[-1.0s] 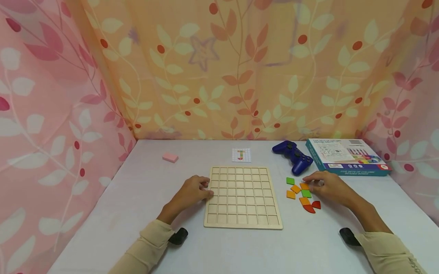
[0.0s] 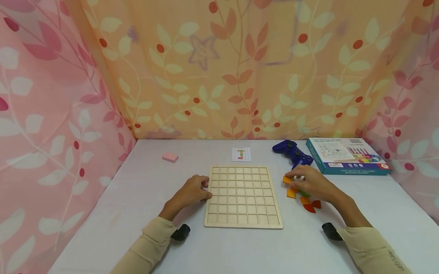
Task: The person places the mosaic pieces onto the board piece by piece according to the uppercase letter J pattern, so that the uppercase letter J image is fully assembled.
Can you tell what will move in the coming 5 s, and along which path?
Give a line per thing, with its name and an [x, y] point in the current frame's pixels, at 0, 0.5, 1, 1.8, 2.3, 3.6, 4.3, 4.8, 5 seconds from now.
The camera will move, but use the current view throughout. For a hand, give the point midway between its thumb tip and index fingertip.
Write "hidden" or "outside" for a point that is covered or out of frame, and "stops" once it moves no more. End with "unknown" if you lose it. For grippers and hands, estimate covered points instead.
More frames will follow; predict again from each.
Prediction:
orange square tile: [287, 180] [257, 178] [239, 177] [231, 177] stops
right hand: [287, 182] [257, 179] [238, 178] [231, 177] [240, 176] [291, 184] [293, 192] stops

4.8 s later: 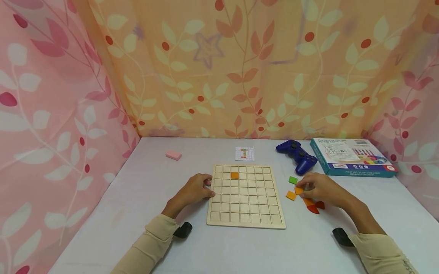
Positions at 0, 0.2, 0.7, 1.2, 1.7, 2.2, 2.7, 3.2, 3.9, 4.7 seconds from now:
orange square tile: [299, 191] [298, 190] [281, 182] [260, 177] [252, 175] stops
right hand: [297, 194] [296, 193] [279, 184] [260, 178] [251, 176] [250, 176] [254, 176] [274, 177] [289, 183] [294, 184]

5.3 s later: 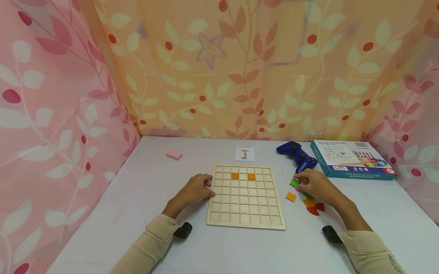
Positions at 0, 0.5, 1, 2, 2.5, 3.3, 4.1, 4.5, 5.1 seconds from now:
green square tile: [294, 183] [279, 179] [258, 176] [243, 176] stops
right hand: [294, 186] [279, 180] [258, 177] [242, 177] [242, 178] [271, 184] [292, 198] [293, 200] [287, 194]

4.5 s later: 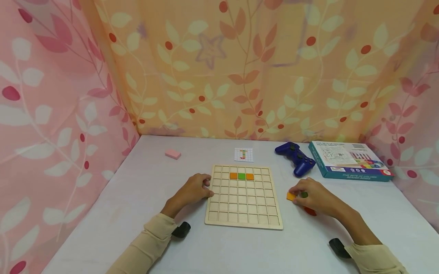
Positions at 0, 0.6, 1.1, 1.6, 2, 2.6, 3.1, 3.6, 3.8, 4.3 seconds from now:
orange square tile: [291, 196] [285, 191] [268, 184] [252, 180] [244, 181] stops
right hand: [291, 200] [285, 194] [268, 186] [252, 182] [243, 183] [241, 185] [241, 186] [251, 184] [261, 184] [288, 190]

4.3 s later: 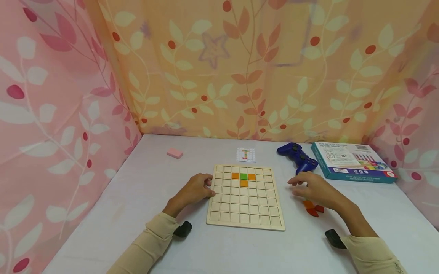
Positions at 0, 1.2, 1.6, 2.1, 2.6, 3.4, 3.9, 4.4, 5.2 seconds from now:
green square tile: hidden [310, 196] [300, 194] [278, 190] [258, 188] [244, 190] stops
right hand: [290, 191] [309, 199] [299, 196] [277, 192] [257, 190] [243, 193] [244, 194] [262, 192] [301, 202]

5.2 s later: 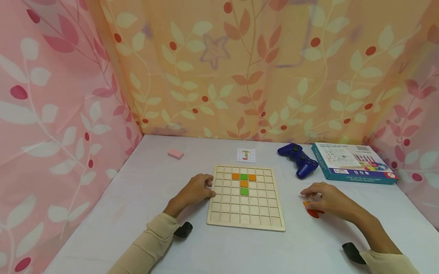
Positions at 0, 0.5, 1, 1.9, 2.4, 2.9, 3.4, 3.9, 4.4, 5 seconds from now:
orange square tile: [307, 204] [307, 202] [302, 200] [264, 195] [249, 197] [245, 200] stops
right hand: [302, 203] [304, 203] [301, 203] [262, 198] [248, 200] [244, 202] [244, 203] [253, 201] [283, 202] [315, 209]

